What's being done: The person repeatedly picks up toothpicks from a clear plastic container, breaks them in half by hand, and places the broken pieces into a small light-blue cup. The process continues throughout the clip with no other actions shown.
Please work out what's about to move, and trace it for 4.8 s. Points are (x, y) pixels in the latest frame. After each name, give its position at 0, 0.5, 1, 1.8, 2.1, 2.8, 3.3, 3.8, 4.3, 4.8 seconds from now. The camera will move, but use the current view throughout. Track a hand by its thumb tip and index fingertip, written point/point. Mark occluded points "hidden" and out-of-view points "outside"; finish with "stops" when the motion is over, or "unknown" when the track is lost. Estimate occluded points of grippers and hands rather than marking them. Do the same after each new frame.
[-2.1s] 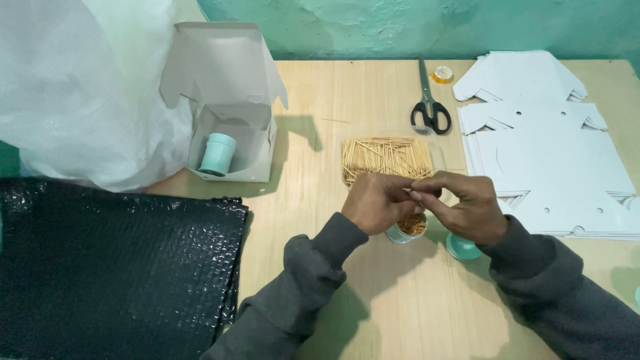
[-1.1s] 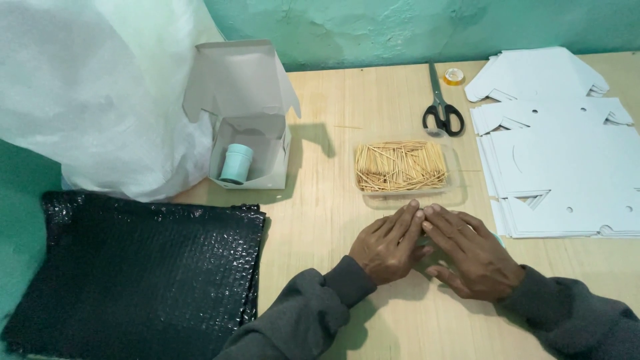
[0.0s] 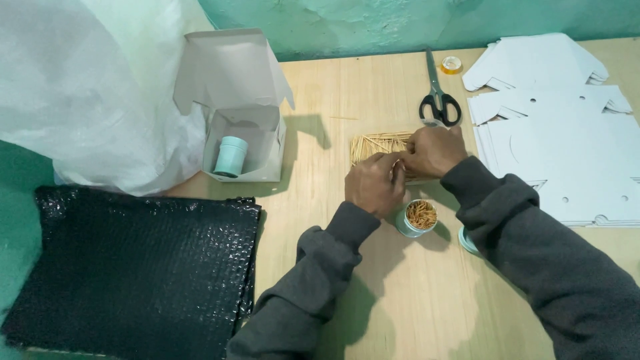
small bunch of wooden toothpicks: hidden (398, 140) (398, 147) (396, 140) (394, 140) (393, 146) (404, 162) (400, 202) hidden hidden
left hand: (399, 166)/(401, 157) (414, 158)/(397, 132) (394, 147)/(389, 137) (403, 146)/(401, 141) (399, 152)/(401, 149) (403, 151)/(404, 152) (404, 170)/(411, 166) (412, 219)/(406, 185) (392, 171)/(392, 152) (384, 154)/(382, 145)
right hand: (400, 152)/(409, 157) (404, 144)/(403, 140) (405, 158)/(410, 158) (398, 134)/(396, 135) (392, 137)/(390, 127) (389, 173)/(383, 119) (402, 156)/(401, 142) (408, 207)/(402, 197) (405, 152)/(409, 150) (402, 136)/(406, 147)

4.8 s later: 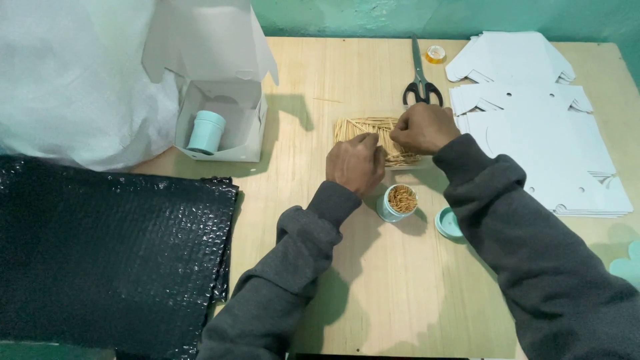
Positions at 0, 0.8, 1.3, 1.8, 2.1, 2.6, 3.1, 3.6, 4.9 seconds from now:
small bunch of wooden toothpicks: hidden (395, 132) (414, 158) (405, 197) (410, 201) stops
left hand: (378, 149)/(377, 138) (404, 146)/(398, 127) (419, 167)/(417, 147) (418, 208)/(409, 175) (388, 157)/(392, 142) (386, 145)/(385, 130) (398, 141)/(386, 114) stops
right hand: (396, 131)/(399, 142) (398, 128)/(397, 105) (412, 151)/(411, 138) (413, 213)/(405, 191) (404, 142)/(406, 141) (394, 134)/(403, 145) (396, 128)/(396, 123) (395, 128)/(390, 115) (397, 132)/(394, 122)

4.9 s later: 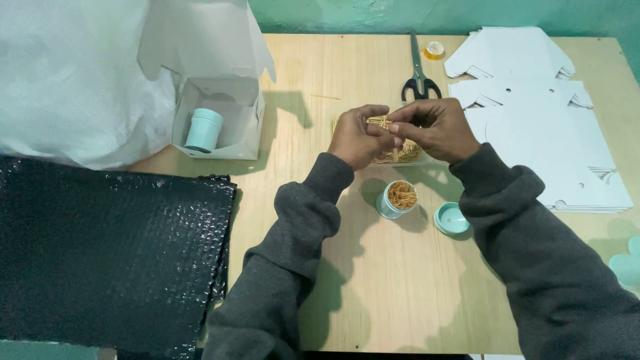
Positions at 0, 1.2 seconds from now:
left hand: (395, 143)/(386, 113) (378, 145)/(380, 136)
right hand: (392, 130)/(389, 119) (388, 132)/(396, 136)

